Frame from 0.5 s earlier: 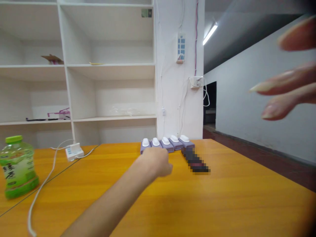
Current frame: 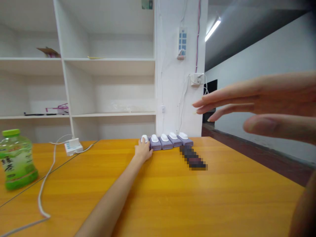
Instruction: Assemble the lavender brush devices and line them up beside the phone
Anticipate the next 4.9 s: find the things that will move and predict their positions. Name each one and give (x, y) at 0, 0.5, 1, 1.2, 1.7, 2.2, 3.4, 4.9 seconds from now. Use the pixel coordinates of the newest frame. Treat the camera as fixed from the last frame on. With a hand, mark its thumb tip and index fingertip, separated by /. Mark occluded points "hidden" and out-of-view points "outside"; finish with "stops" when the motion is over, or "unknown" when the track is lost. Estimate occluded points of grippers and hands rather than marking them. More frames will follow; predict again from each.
lavender brush body with white bristles: (144, 142) (143, 146) (145, 162) (146, 163) (158, 173) (158, 174) (159, 172) (159, 171)
clear plastic cap: hidden hidden (129, 160) (132, 165) (140, 176) (141, 177) (110, 158) (110, 158)
small white roller: hidden hidden hidden hidden (143, 176) (144, 176) (146, 173) (150, 176)
lavender end cap: hidden hidden (158, 169) (155, 172) (175, 176) hidden hidden (177, 165)
left hand: (153, 150)/(150, 142) (149, 156)/(146, 147) (152, 177)/(158, 170) (144, 169)/(148, 154) (152, 192)/(150, 163) (155, 193)/(154, 177) (137, 166)/(141, 158) (155, 183)/(153, 174)
right hand: (246, 126)/(213, 98) (205, 120)/(192, 109) (157, 159)/(154, 147) (146, 172)/(148, 145) (168, 186)/(160, 160) (158, 192)/(158, 161) (160, 188)/(159, 159) (158, 187)/(154, 160)

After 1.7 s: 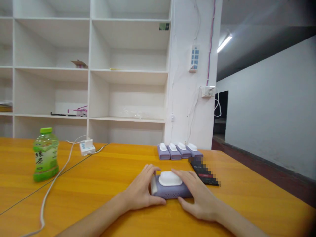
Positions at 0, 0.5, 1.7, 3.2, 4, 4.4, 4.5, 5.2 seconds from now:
clear plastic cap: (154, 185) (155, 186) (125, 163) stops
small white roller: (155, 185) (157, 186) (158, 183) (161, 188) (159, 190) (146, 180) (142, 174) (128, 164)
lavender end cap: (188, 190) hidden hidden (189, 179) hidden hidden hidden hidden
left hand: (164, 204)/(162, 173) (167, 205)/(165, 188) (149, 174)/(152, 167) (166, 194)/(164, 184) (162, 202)/(166, 182) (147, 183)/(156, 172) (144, 176)/(150, 170) (129, 161)/(132, 158)
right hand: (179, 199)/(172, 171) (170, 205)/(169, 172) (171, 200)/(170, 170) (169, 199)/(165, 170) (175, 198)/(172, 165) (172, 194)/(173, 163) (172, 194)/(173, 165) (172, 193)/(173, 167)

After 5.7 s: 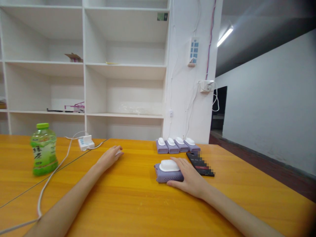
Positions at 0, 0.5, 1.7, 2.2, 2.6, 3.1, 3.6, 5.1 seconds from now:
lavender brush body with white bristles: (169, 171) (169, 171) (164, 174) (160, 171) (161, 171) (162, 171) (161, 176) (165, 173)
small white roller: (119, 152) (118, 154) (109, 155) stops
lavender end cap: hidden hidden (178, 176) (175, 169) (178, 170) (179, 171) (179, 176) (183, 170)
left hand: (123, 153)/(123, 151) (120, 154)/(120, 152) (153, 175)/(155, 158) (156, 186)/(158, 162) (159, 188)/(161, 162) (159, 188)/(159, 160) (159, 194)/(160, 164) (157, 193)/(160, 168)
right hand: (170, 183)/(171, 159) (170, 183)/(171, 160) (167, 186)/(169, 159) (173, 165)/(172, 170) (176, 165)/(176, 173) (176, 166)/(172, 170) (176, 168)/(176, 177) (179, 163)/(177, 172)

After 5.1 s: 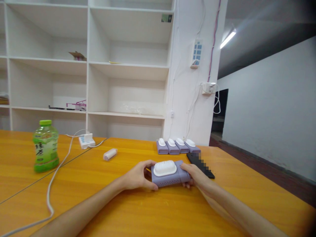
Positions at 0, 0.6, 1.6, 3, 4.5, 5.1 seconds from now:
lavender brush body with white bristles: (166, 174) (157, 168) (141, 159) stops
lavender end cap: (183, 171) (188, 166) (181, 173) hidden hidden hidden
metal coil spring: hidden (177, 167) (166, 175) (163, 178) stops
left hand: (157, 193)/(160, 168) (148, 181)/(154, 161) (153, 170)/(155, 156) (161, 194)/(158, 175) (164, 189)/(159, 178) (163, 191)/(161, 179)
right hand: (179, 164)/(177, 173) (186, 160)/(185, 170) (177, 172)/(171, 165) (164, 179)/(161, 176) (167, 180)/(166, 181) (166, 181)/(163, 182)

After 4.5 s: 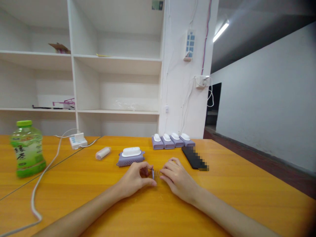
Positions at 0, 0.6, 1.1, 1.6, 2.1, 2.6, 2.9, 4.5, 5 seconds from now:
lavender end cap: hidden hidden hidden hidden hidden (189, 169) (189, 169) hidden (179, 178)
metal coil spring: (158, 174) (158, 174) (158, 174) (160, 171) (166, 174) (165, 175) (164, 174) (160, 184) (162, 181)
small lavender push plate: (153, 174) (153, 174) (153, 174) (152, 171) (156, 176) (156, 175) (156, 174) (109, 152) (108, 159)
left hand: (158, 185)/(153, 174) (157, 187)/(155, 175) (158, 186)/(155, 175) (155, 181)/(153, 165) (157, 190)/(155, 174) (159, 177)/(157, 172) (158, 166)/(155, 173) (110, 156)/(114, 149) (144, 157)/(143, 156)
right hand: (161, 175)/(160, 177) (160, 176)/(158, 177) (161, 174)/(159, 175) (162, 175)/(159, 166) (159, 176)/(156, 176) (160, 179)/(157, 174) (160, 178)/(159, 173) (159, 194)/(154, 178) (172, 162)/(170, 167)

